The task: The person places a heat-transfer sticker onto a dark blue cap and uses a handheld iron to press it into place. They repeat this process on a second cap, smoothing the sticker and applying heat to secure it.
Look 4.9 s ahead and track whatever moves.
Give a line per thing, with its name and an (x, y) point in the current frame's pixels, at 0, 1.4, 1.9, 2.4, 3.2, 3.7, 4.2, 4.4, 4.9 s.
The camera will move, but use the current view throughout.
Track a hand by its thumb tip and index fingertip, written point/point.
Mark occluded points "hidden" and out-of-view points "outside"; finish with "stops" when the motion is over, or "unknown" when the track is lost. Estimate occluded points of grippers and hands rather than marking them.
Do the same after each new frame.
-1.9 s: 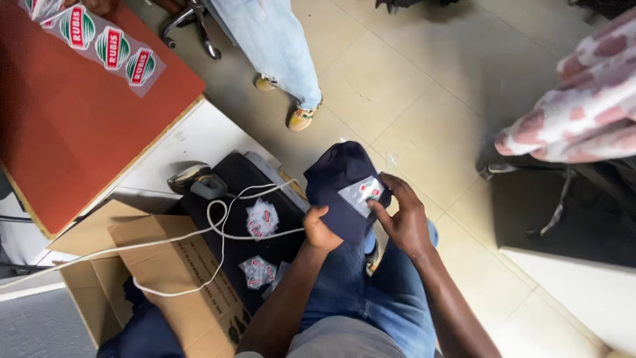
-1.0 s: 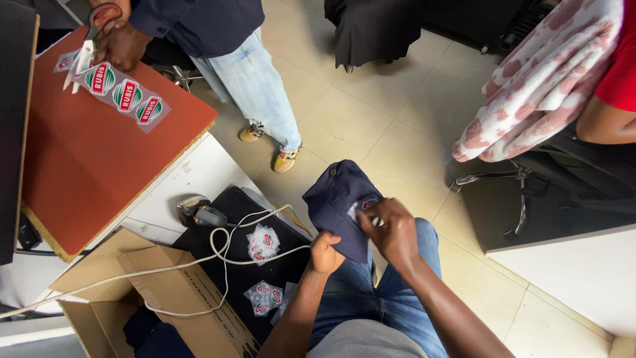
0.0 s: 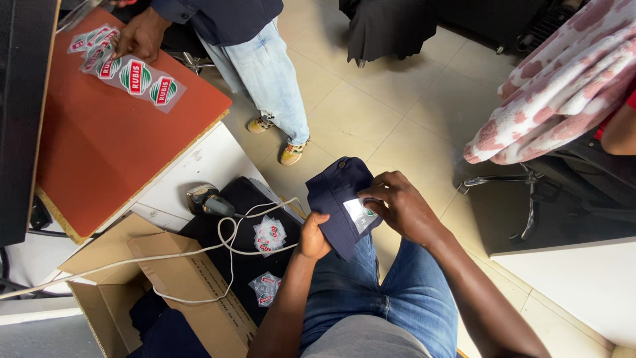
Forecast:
dark blue bucket cap: (342, 205) (334, 203) (330, 201) (323, 194) (320, 190) (322, 192) (323, 191) (324, 189) (329, 193)
clear heat-transfer film: (360, 213) (345, 200) (344, 198) (337, 187) stops
left hand: (330, 214)/(339, 197) (309, 186)/(320, 186) (306, 189)/(314, 187) (295, 193)/(307, 186) (303, 205)/(315, 188) (306, 208)/(316, 190) (299, 201)/(312, 187) (298, 197)/(312, 184) (296, 196)/(314, 183)
right hand: (365, 205)/(359, 195) (354, 197)/(352, 189) (350, 195)/(347, 180) (342, 199)/(350, 196) (344, 204)/(347, 207) (342, 202)/(346, 206) (343, 206)/(347, 208) (344, 205)/(348, 208) (348, 205)/(353, 203)

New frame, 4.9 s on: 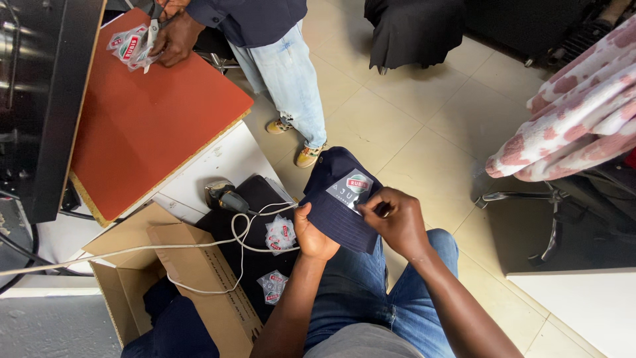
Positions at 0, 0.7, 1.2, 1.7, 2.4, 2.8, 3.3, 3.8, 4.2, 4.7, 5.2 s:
dark blue bucket cap: (342, 197) (343, 200) (342, 200) (343, 199) (350, 207) (353, 206) (343, 198) (352, 220) (340, 213) (354, 224) (327, 197)
clear heat-transfer film: (351, 189) (352, 196) (348, 198) (389, 180) (469, 160) (469, 175) (457, 183) (475, 232) stops
left hand: (309, 198)/(328, 186) (309, 196)/(327, 184) (308, 196)/(326, 185) (304, 195)/(323, 184) (327, 217)/(339, 196) (331, 223)/(345, 200) (322, 213)/(336, 192) (366, 247)/(361, 232) (326, 225)/(335, 218) (347, 237)/(351, 240) (345, 220)/(348, 227)
right hand: (359, 210)/(365, 208) (365, 194)/(368, 192) (361, 200)/(364, 196) (399, 185)/(405, 183) (468, 173)/(468, 181) (468, 189)/(469, 195) (458, 197)/(460, 204) (479, 244)/(473, 248) (482, 251)/(475, 255) (484, 248)/(478, 253) (480, 246)/(472, 247)

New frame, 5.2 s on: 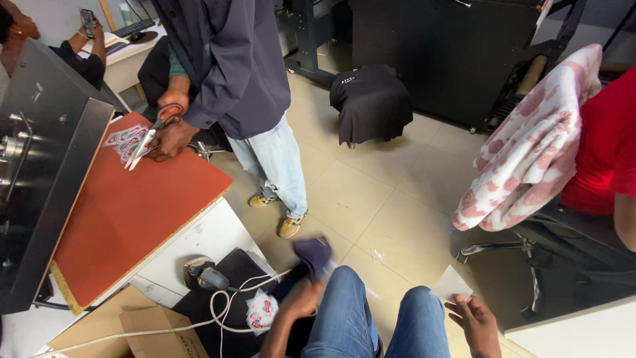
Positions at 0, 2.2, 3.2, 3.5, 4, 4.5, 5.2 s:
dark blue bucket cap: (306, 263) (339, 275) (301, 243) (298, 250) (312, 253) (317, 263) (257, 283)
clear heat-transfer film: (451, 285) (424, 261) (371, 258) (357, 240) (321, 249) (325, 256) (263, 273)
left hand: (325, 283)/(330, 291) (318, 275)/(329, 279) (302, 282)/(304, 254) (297, 283)/(299, 259) (315, 284)/(317, 263) (311, 273)/(316, 262) (209, 289)/(230, 277)
right hand: (457, 297)/(451, 299) (424, 267)/(426, 267) (381, 262)/(380, 251) (366, 240)/(369, 226) (328, 250)/(340, 227) (327, 259)/(321, 252) (322, 280)/(321, 277)

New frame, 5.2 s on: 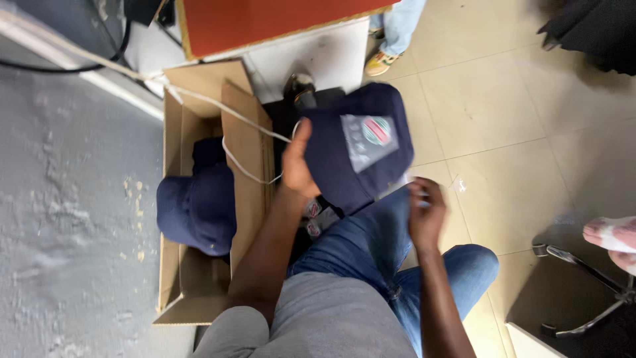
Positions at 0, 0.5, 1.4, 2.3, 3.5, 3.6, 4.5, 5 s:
dark blue bucket cap: (358, 146) (292, 154) (368, 124) outside (286, 200) (329, 154) (445, 200) (430, 214)
clear heat-transfer film: (370, 140) (293, 158) (359, 131) outside (312, 222) (349, 181) (453, 201) (456, 231)
left hand: (311, 119)/(336, 119) (222, 145)/(262, 131) (312, 122)/(335, 104) outside (234, 265)/(248, 229) (269, 196)/(289, 172) (431, 159)/(445, 170) (415, 209)/(426, 203)
right hand: (414, 185)/(416, 180) (331, 212)/(332, 216) (465, 159)/(466, 155) (413, 213)/(400, 203) (456, 125)/(450, 114) (490, 94)/(487, 84) (505, 213)/(520, 201) (469, 237)/(486, 240)

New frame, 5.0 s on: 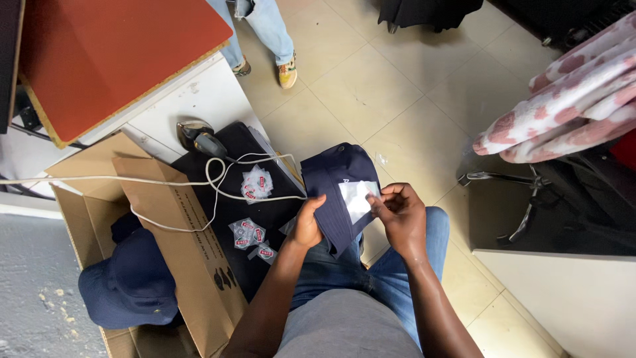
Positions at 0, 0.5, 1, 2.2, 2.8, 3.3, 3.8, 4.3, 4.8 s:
dark blue bucket cap: (340, 195) (337, 204) (325, 204) (315, 200) (293, 210) (230, 229) (221, 221) (204, 211) (208, 208)
clear heat-transfer film: (359, 198) (351, 205) (337, 205) (322, 199) (303, 203) (235, 220) (227, 211) (206, 199) (214, 196)
corded handheld iron: (202, 138) (202, 138) (202, 138) (202, 138) (202, 138) (199, 143) (237, 132) (227, 178) (228, 218)
left hand: (326, 197)/(333, 188) (323, 204)/(331, 194) (308, 198)/(318, 193) (295, 195)/(307, 193) (257, 209)/(272, 199) (190, 253)/(209, 230) (182, 245)/(203, 222) (172, 244)/(188, 214) (202, 240)/(200, 215)
right hand: (369, 198)/(382, 193) (359, 207)/(367, 192) (330, 221)/(329, 191) (320, 218)/(315, 186) (310, 155)/(309, 145) (205, 159)/(213, 141) (249, 144)/(249, 131) (250, 177)/(247, 152) (240, 207)/(237, 190)

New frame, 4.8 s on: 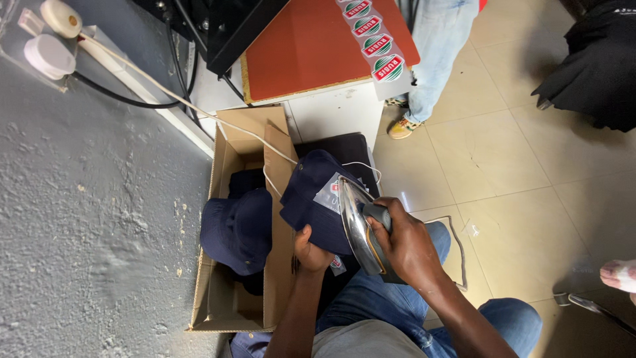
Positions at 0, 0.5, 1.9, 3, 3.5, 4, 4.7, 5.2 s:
dark blue bucket cap: (323, 201) (336, 201) (369, 199) (381, 207) (377, 202) (377, 202) (394, 206) (395, 211)
clear heat-transfer film: (333, 193) (347, 193) (388, 194) (400, 201) (397, 199) (399, 203) (406, 193) (410, 192)
corded handheld iron: (366, 226) (384, 226) (405, 229) (421, 240) (426, 240) (430, 243) (434, 239) (449, 247)
left hand: (306, 225)/(314, 203) (321, 219)/(327, 207) (357, 206)/(370, 195) (368, 213)/(380, 198) (369, 224)/(380, 209) (368, 222)/(373, 214) (367, 200)/(382, 193) (364, 197)/(383, 192)
right hand: (370, 219)/(374, 202) (389, 222)/(391, 205) (408, 238)/(415, 223) (422, 244)/(427, 227) (424, 239)/(431, 223) (428, 240)/(430, 222) (431, 248)/(437, 228) (448, 246)/(451, 227)

